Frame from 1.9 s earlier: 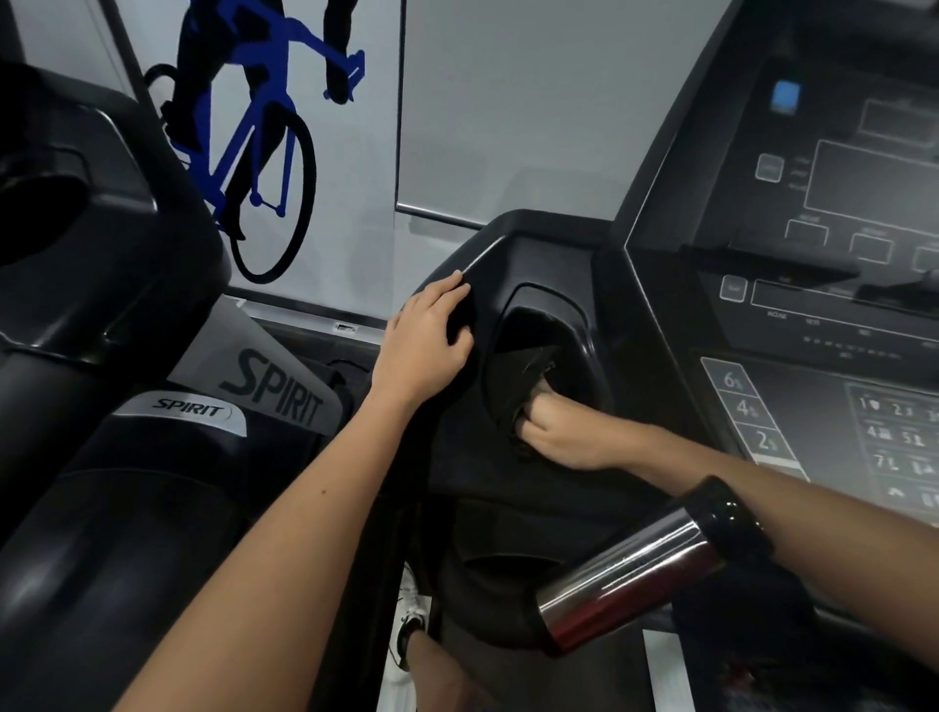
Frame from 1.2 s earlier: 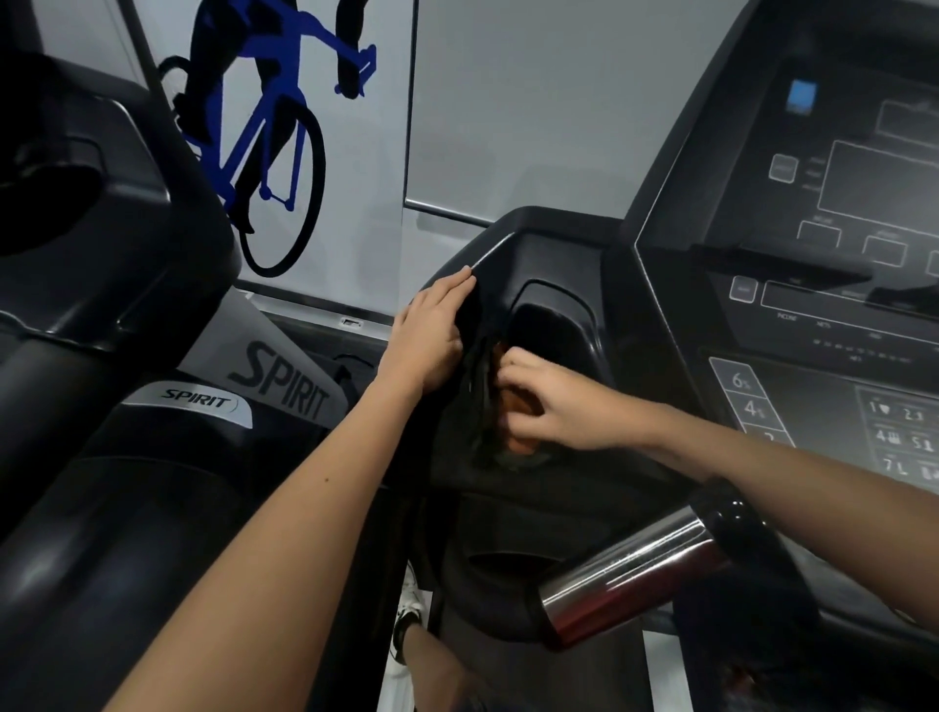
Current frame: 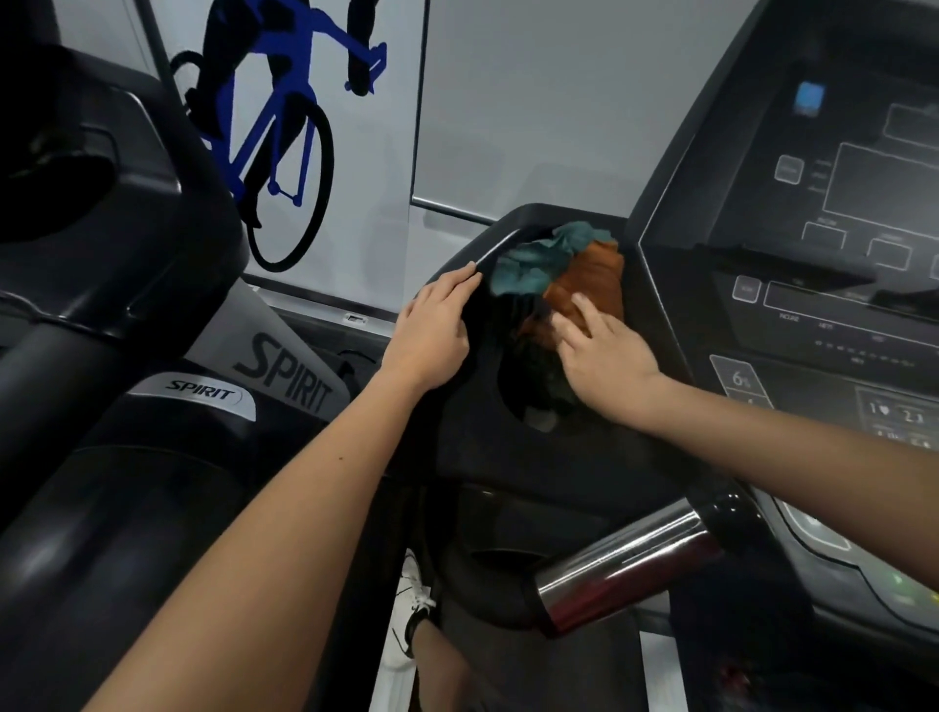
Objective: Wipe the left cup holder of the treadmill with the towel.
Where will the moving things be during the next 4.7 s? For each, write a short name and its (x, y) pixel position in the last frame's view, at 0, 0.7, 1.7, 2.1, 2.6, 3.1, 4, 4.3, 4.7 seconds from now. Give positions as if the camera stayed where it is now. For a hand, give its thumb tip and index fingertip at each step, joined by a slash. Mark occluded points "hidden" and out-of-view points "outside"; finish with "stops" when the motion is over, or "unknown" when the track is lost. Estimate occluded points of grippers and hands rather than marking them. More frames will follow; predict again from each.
orange and green towel: (560, 301) (573, 338) (541, 380) (549, 360) (535, 375) (547, 356) (497, 411) (572, 396) (554, 292)
right hand: (568, 350)/(553, 320) (578, 401)/(592, 388) (555, 414)/(545, 430) (535, 411)/(521, 400) (533, 424)/(524, 432) (516, 396)/(526, 392) (526, 431)/(482, 421) (619, 402)/(595, 429) (575, 307)/(572, 312)

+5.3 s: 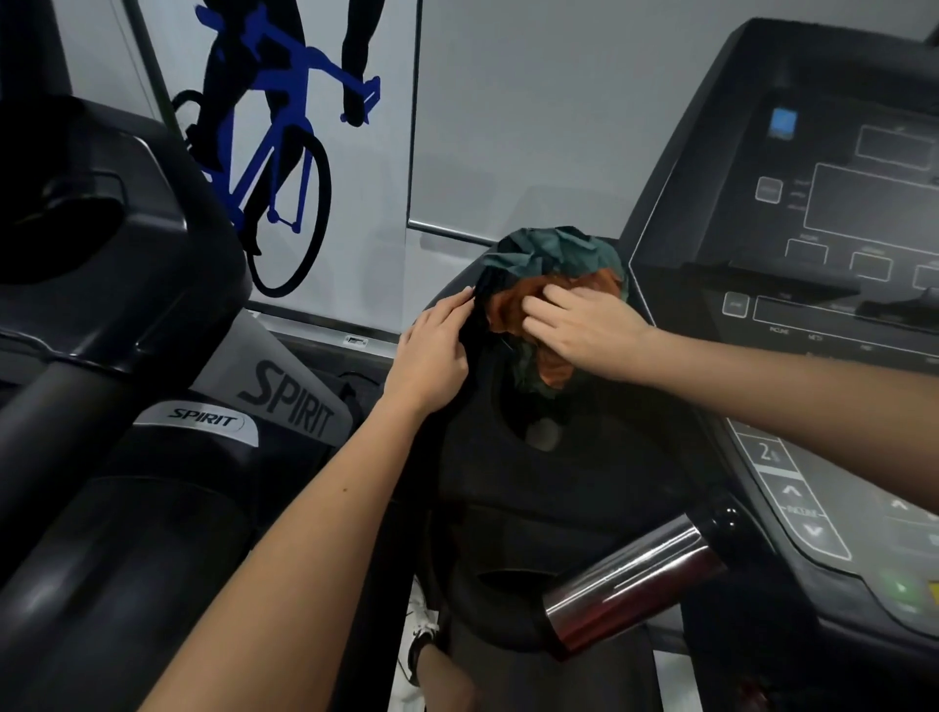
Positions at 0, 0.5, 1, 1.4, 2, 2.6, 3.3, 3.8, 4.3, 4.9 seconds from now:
orange and green towel: (549, 297) (557, 440) (511, 370) (598, 405) (565, 331) (557, 428) (557, 432) (550, 390) (584, 393) (598, 399)
left hand: (450, 339)/(472, 292) (448, 340)/(474, 292) (451, 345)/(474, 291) (449, 339)/(473, 294) (452, 338)/(474, 292) (460, 344)/(488, 323) (556, 365)/(544, 372) (537, 314)/(547, 318) (581, 311)/(612, 329) (602, 316)/(583, 302)
right hand: (563, 329)/(562, 333) (542, 479)/(524, 435) (480, 362)/(496, 334) (612, 434)/(616, 445) (575, 353)/(568, 348) (545, 436)/(566, 441) (575, 378)/(546, 372) (584, 398)/(596, 354) (574, 408)/(607, 346) (606, 399)/(603, 376)

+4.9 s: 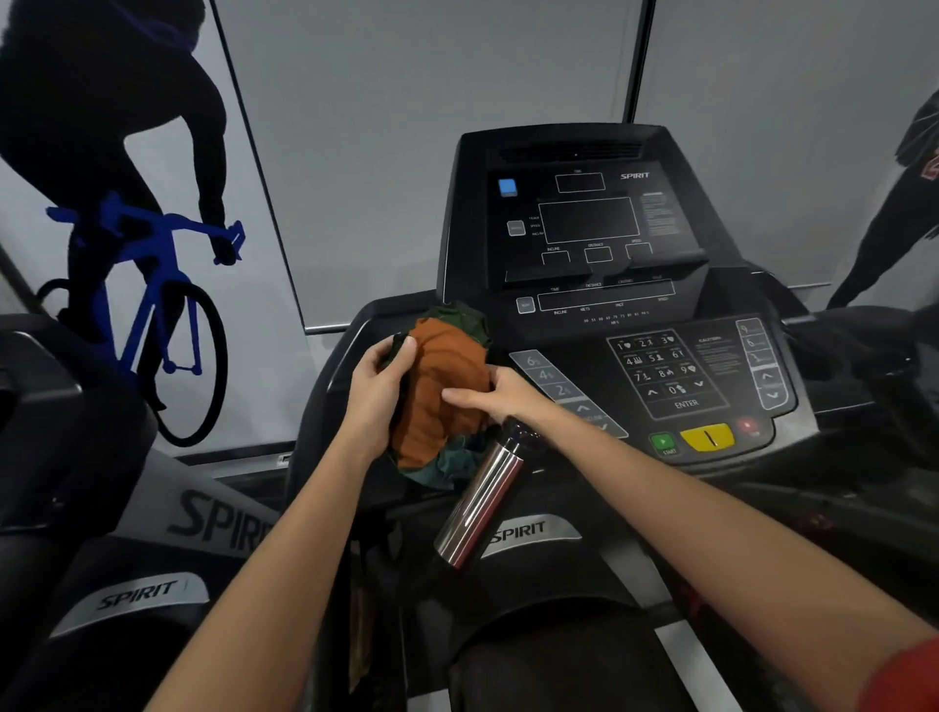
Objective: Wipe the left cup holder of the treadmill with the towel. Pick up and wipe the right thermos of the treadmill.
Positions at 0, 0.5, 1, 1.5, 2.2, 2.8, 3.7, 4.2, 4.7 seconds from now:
orange and green towel: (440, 396) (491, 354) (659, 345) (771, 434) outside outside outside outside (937, 420)
left hand: (415, 339)/(406, 336) (467, 339)/(432, 313) (614, 327)/(596, 299) (746, 436)/(753, 419) (887, 386)/(904, 370) (891, 362)/(879, 345) stops
right hand: (442, 393)/(443, 381) (509, 356)/(513, 330) (690, 347)/(707, 324) (785, 427)/(792, 418) outside outside outside/(919, 410) (918, 406)/(891, 382) (916, 405)/(897, 400)

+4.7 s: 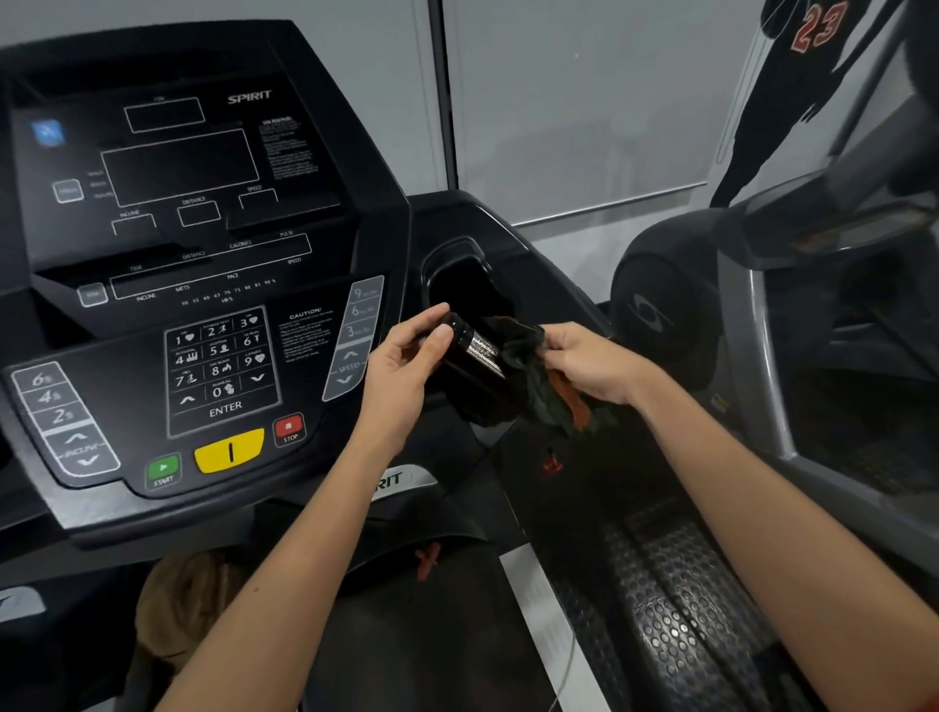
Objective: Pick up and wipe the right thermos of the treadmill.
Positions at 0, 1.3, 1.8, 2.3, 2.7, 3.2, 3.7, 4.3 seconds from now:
orange and green towel: (540, 379) (563, 427) (554, 423) (564, 434) (561, 407) (561, 399) (553, 402) (538, 430)
right hand: (527, 362)/(499, 362) (565, 402)/(552, 373) (556, 417)/(553, 384) (576, 415)/(567, 392) (560, 385)/(534, 358) (545, 371)/(509, 351) (536, 366)/(508, 347) (550, 433)/(561, 386)

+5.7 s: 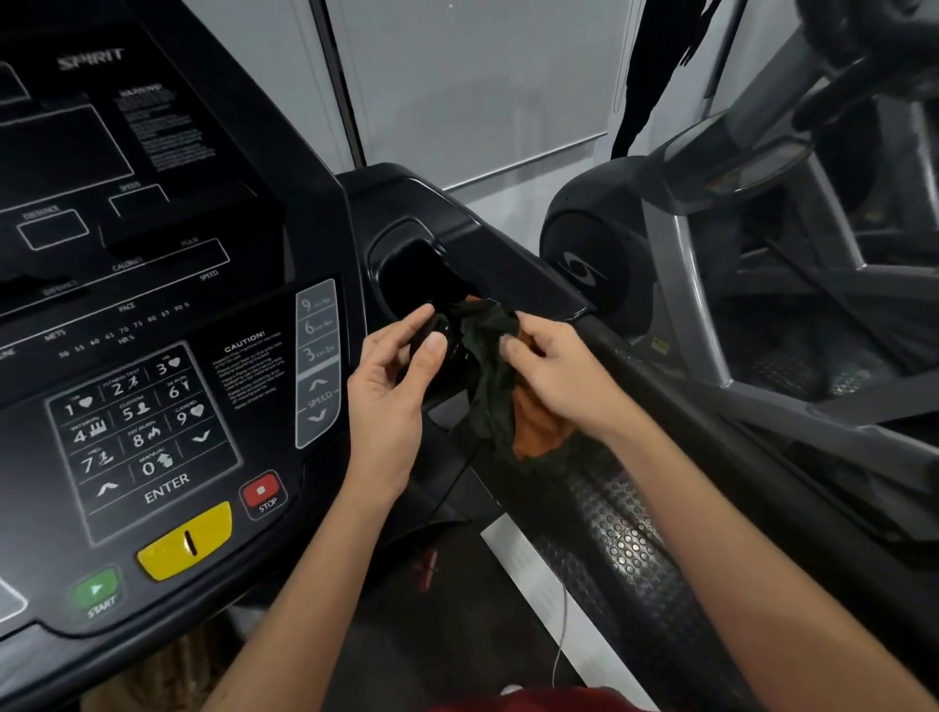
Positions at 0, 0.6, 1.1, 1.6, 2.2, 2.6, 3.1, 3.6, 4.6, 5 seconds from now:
orange and green towel: (514, 385) (520, 366) (500, 371) (523, 385) (512, 378) (544, 414) (547, 382) (512, 367) (557, 437) (568, 438)
left hand: (442, 341)/(439, 307) (444, 340)/(439, 304) (441, 340)/(436, 305) (439, 338)/(439, 305) (423, 337)/(436, 308) stops
right hand: (496, 338)/(472, 329) (477, 336)/(443, 318) (480, 342)/(445, 314) (513, 380)/(485, 349) (473, 375)/(451, 348) (568, 410)/(550, 374) (519, 347)/(501, 355) (482, 330)/(446, 328) (586, 422)/(560, 381) (573, 412)/(552, 378)

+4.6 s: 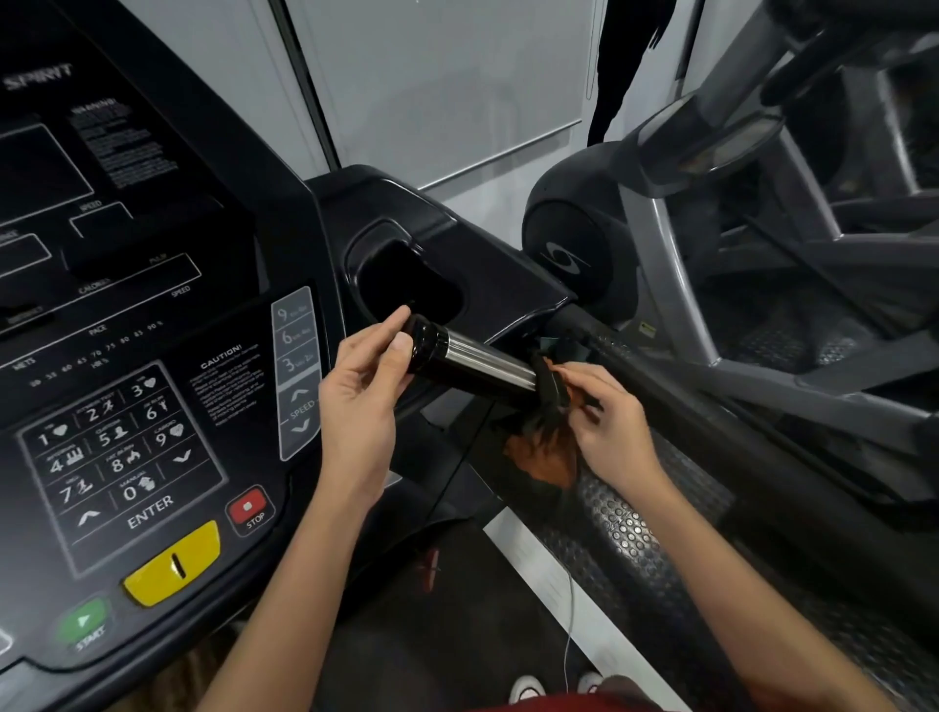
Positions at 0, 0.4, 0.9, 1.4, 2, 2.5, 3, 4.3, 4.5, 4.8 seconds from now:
orange and green towel: (546, 429) (556, 429) (545, 405) (559, 405) (508, 397) (527, 377) (531, 372) (496, 370) (527, 385) (516, 398)
right hand: (574, 411)/(545, 372) (559, 403)/(536, 370) (536, 408)/(522, 353) (556, 391)/(533, 349) (478, 372)/(458, 330) (495, 336)/(468, 338) (496, 349)/(459, 355) (444, 382)/(430, 368) (503, 391)/(478, 380) (538, 385)/(504, 360)

